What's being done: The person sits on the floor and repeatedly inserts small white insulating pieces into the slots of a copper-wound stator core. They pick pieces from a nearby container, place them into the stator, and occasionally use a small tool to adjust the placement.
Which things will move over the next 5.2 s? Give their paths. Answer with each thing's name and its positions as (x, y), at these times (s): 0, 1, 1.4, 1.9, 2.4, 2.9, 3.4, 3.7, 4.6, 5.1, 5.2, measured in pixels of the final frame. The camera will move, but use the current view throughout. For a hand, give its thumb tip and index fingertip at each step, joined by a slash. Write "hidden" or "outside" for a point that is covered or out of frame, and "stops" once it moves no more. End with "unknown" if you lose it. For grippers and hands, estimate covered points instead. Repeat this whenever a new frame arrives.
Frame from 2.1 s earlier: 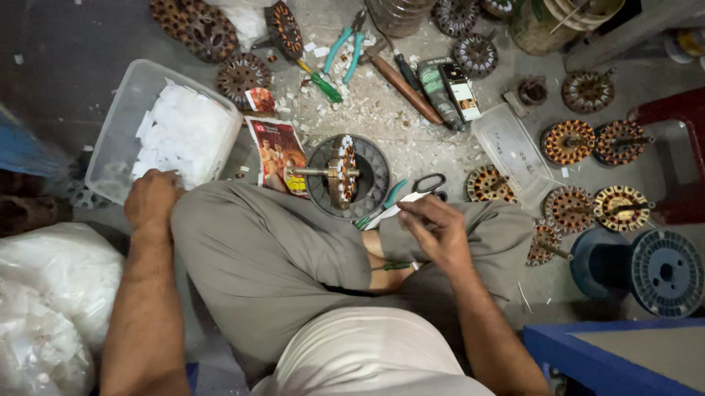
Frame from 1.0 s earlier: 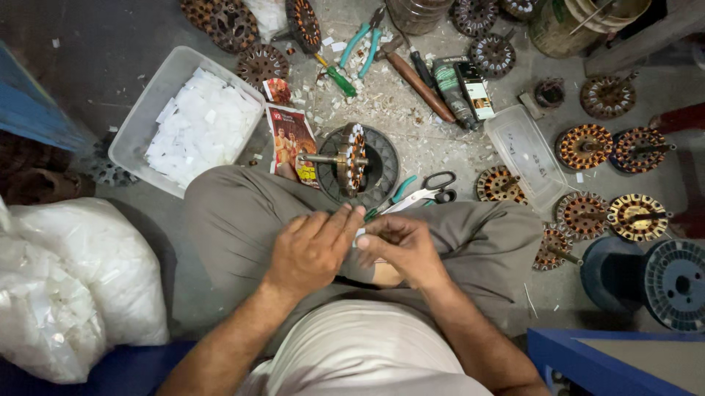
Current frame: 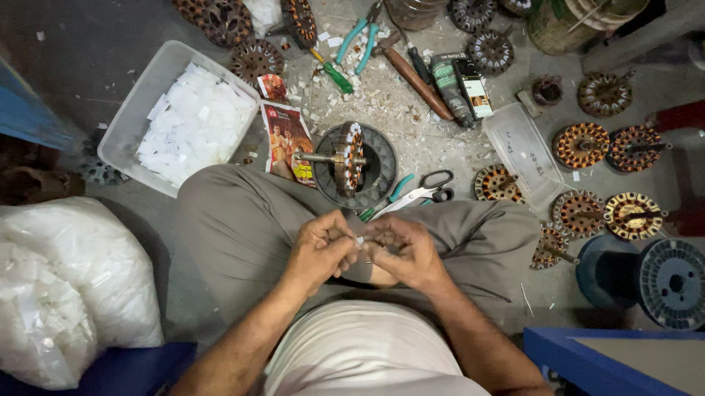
small white insulating piece: (359, 241) hidden hidden (354, 166) hidden hidden hidden hidden hidden hidden hidden
left hand: (354, 240)/(351, 240) (348, 191)/(335, 172) (349, 191)/(335, 174) (347, 183)/(338, 161) (348, 184)/(339, 165) (346, 181)/(334, 162) (198, 134)/(189, 120) (205, 154)/(200, 147) (154, 110)/(155, 107) (337, 218)/(344, 204) (350, 229)/(354, 215)
right hand: (367, 252)/(367, 240) (362, 177)/(356, 162) (355, 169)/(356, 160) (364, 174)/(363, 165) (357, 171)/(357, 165) (357, 178)/(353, 164) (394, 208)/(391, 195) (395, 212)/(393, 199) (387, 213)/(386, 197) (373, 227)/(373, 211) (375, 228)/(377, 214)

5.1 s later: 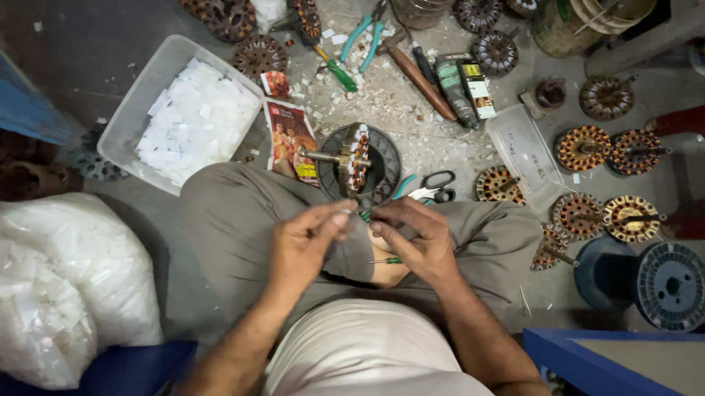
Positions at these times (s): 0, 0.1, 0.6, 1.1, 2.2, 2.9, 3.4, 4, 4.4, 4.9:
small white insulating piece: hidden hidden hidden (259, 143) (258, 143) (349, 220) (369, 249) (363, 250) (377, 206) (364, 165)
left hand: (342, 218)/(348, 205) (354, 229)/(358, 216) (259, 129)/(255, 122) (266, 153)/(251, 128) (265, 154)/(241, 121) (351, 229)/(337, 181) (364, 253)/(362, 243) (359, 247)/(354, 247) (359, 189)/(338, 177) (357, 184)/(346, 160)
right hand: (377, 228)/(378, 212) (380, 229)/(382, 216) (493, 95)/(510, 47) (491, 78)/(510, 32) (489, 85)/(509, 31) (394, 229)/(390, 213) (382, 255)/(381, 246) (371, 264)/(369, 242) (384, 216)/(386, 206) (373, 173)/(372, 161)

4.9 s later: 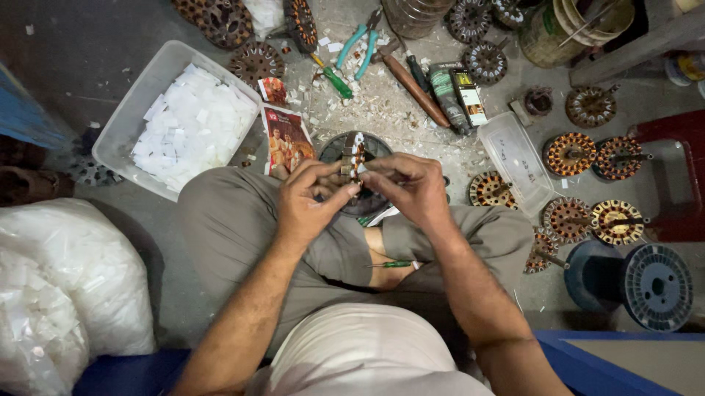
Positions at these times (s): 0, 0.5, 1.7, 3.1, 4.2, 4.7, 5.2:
left hand: (355, 188)/(343, 164) (358, 197)/(348, 166) (341, 173)/(344, 160) (354, 187)/(336, 162) (195, 139)/(178, 138) unknown
right hand: (370, 178)/(369, 165) (364, 173)/(364, 163) (373, 173)/(371, 166) (364, 190)/(359, 169) (405, 219)/(406, 208) (402, 223)/(404, 213) (381, 228)/(380, 214)

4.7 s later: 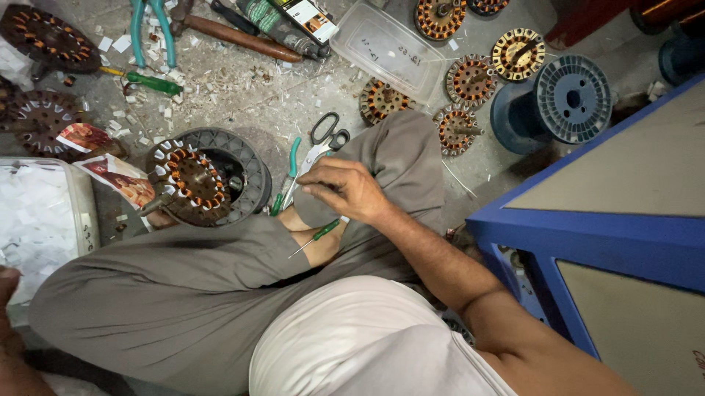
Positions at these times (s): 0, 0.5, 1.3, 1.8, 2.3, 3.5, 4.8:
small white insulating piece: hidden hidden (260, 262) (242, 208) hidden hidden hidden
right hand: (307, 192)/(302, 182) (277, 219)/(267, 206) (271, 262)/(270, 257) (257, 211)/(245, 198) (233, 196)/(219, 189) (236, 190)/(232, 185) (238, 195)/(220, 195)

